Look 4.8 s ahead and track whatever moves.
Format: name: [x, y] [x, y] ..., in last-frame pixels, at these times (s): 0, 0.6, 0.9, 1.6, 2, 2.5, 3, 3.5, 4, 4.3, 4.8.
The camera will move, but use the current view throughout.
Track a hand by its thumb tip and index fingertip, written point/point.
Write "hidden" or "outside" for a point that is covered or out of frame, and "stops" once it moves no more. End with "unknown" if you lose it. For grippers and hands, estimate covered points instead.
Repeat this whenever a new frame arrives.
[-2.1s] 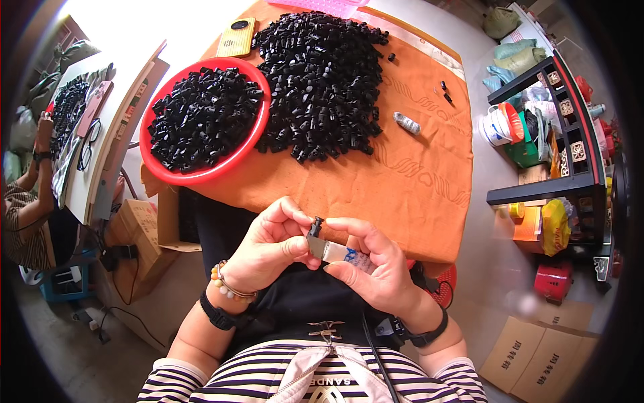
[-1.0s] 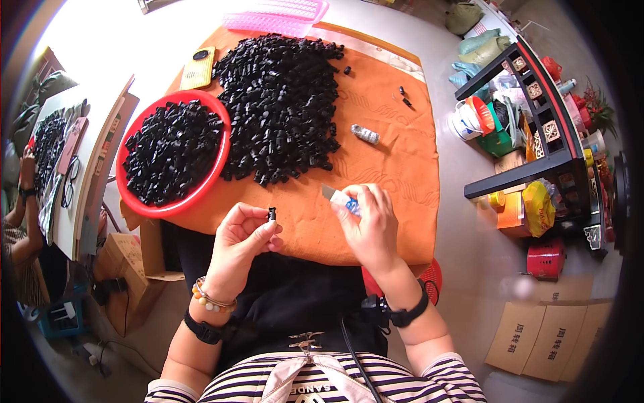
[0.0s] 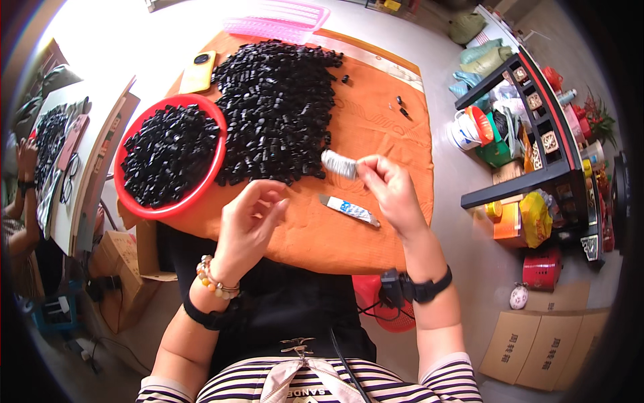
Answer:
grey knitted finger sleeve: [339, 164] [294, 218] [289, 220] [284, 204] [291, 211] [287, 224] [297, 219] [266, 224] [251, 219] [284, 195] [289, 196]
left hand: [287, 204]/[284, 189] [272, 200]/[291, 201] [276, 203]/[290, 199] [292, 220]/[292, 217] [288, 227]/[291, 221] [296, 235]/[291, 234] [293, 238]/[291, 233] [283, 203]/[309, 203] [277, 204]/[289, 212] [266, 213]/[274, 193] [290, 218]/[289, 207]
right hand: [360, 170]/[355, 173] [335, 227]/[325, 217] [335, 240]/[319, 214] [304, 272]/[300, 220] [292, 278]/[300, 218] [296, 279]/[310, 217] [302, 291]/[306, 219] [307, 275]/[275, 237] [298, 258]/[274, 230] [314, 260]/[302, 202] [304, 272]/[300, 207]

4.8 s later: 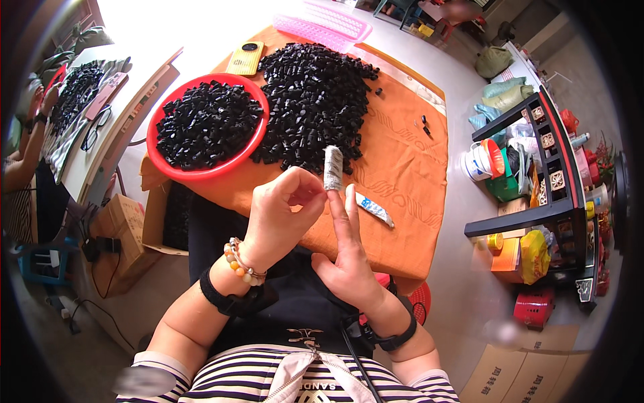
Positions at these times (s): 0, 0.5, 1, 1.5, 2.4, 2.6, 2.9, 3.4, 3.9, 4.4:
grey knitted finger sleeve: [333, 168] [326, 172] [310, 178] [306, 179] [305, 173] [294, 178] [298, 172] [294, 190] [299, 198] [329, 176]
left hand: [321, 197]/[322, 187] [319, 200]/[321, 193] [308, 204]/[318, 195] [284, 194]/[289, 195] [281, 190]/[287, 185] [276, 194]/[282, 186] [278, 192]/[284, 189] [269, 178]/[296, 172] [325, 176]/[332, 177] [317, 213]/[316, 208]
right hand: [322, 253]/[333, 188] [320, 255]/[330, 190] [332, 230]/[334, 187] [320, 253]/[300, 194] [293, 241]/[313, 174] [292, 227]/[314, 179] [297, 217]/[308, 177] [305, 230]/[310, 189] [298, 255]/[295, 206] [330, 219]/[335, 172]

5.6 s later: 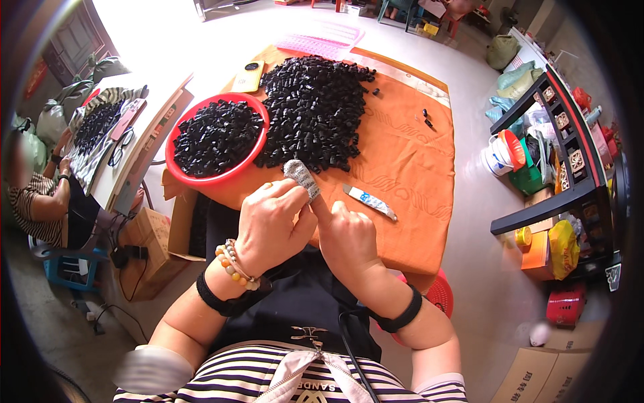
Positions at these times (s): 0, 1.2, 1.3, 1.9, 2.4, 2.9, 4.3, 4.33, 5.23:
grey knitted finger sleeve: [301, 179] [306, 172] [312, 174] [280, 183] [286, 189] [306, 199] [302, 215] [302, 213] [288, 195]
right hand: [330, 218]/[316, 178] [332, 210]/[321, 181] [325, 214]/[318, 186] [306, 232]/[301, 216] [295, 232]/[292, 219] [330, 272]/[294, 201] [301, 273]/[284, 218] [302, 269]/[288, 214] [309, 238]/[302, 222]

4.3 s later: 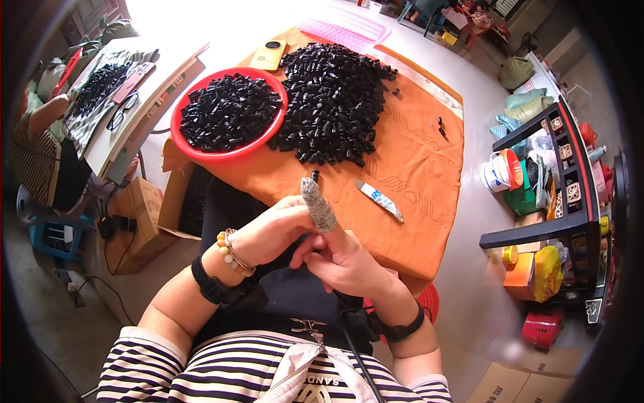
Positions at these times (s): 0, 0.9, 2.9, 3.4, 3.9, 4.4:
blade with white and blue wrapped handle: [380, 199] [380, 199] [349, 198] [332, 193] [317, 205] [314, 208]
grey knitted finger sleeve: [318, 205] [301, 183] [356, 198] [336, 186] [329, 197] [329, 202]
small black plastic part: [315, 175] hidden [307, 184] [293, 182] [299, 188] [299, 189]
left hand: [317, 219]/[331, 223] [329, 162]/[325, 172] [305, 179]/[312, 179] [284, 172]/[304, 174] [287, 179]/[301, 179] [287, 180]/[301, 180]
right hand: [310, 261]/[301, 203] [315, 230]/[309, 212] [355, 199]/[347, 191] [336, 198]/[327, 182] [309, 216]/[313, 194] [306, 220]/[312, 196]

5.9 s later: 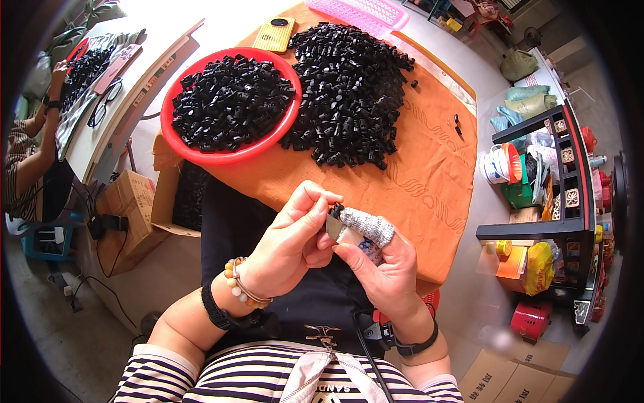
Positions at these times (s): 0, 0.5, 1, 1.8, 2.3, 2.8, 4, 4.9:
blade with white and blue wrapped handle: [357, 241] [360, 239] [357, 242] [380, 210] [357, 199] [378, 188] [375, 190] [354, 232]
grey knitted finger sleeve: [367, 226] [368, 223] [366, 225] [387, 196] [363, 180] [384, 171] [378, 156] [364, 212]
right hand: [341, 248]/[345, 219] [344, 246]/[347, 220] [344, 249]/[346, 219] [369, 224]/[374, 185] [336, 208]/[345, 172] [362, 190]/[372, 163] [347, 198]/[343, 176] [340, 233]/[344, 207]

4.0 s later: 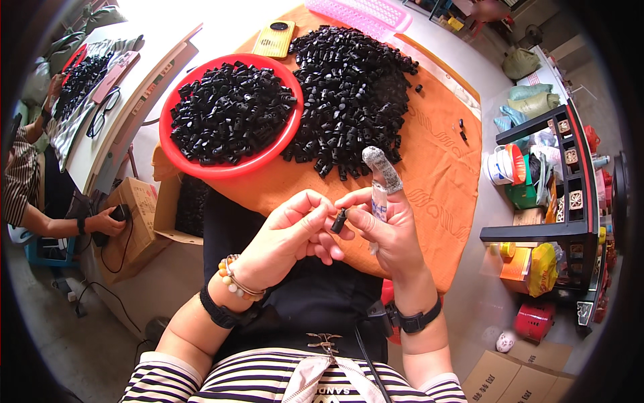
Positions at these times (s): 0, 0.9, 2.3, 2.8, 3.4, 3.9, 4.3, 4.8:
blade with white and blue wrapped handle: [379, 205] [357, 248] stops
grey knitted finger sleeve: [382, 169] [368, 228] [366, 232] stops
left hand: [322, 208]/[332, 209] [322, 212]/[325, 215] [321, 214]/[325, 221] [322, 213]/[325, 219] [322, 217]/[324, 224] stops
right hand: [350, 213]/[347, 190] [344, 250]/[347, 223] [343, 255]/[342, 228] stops

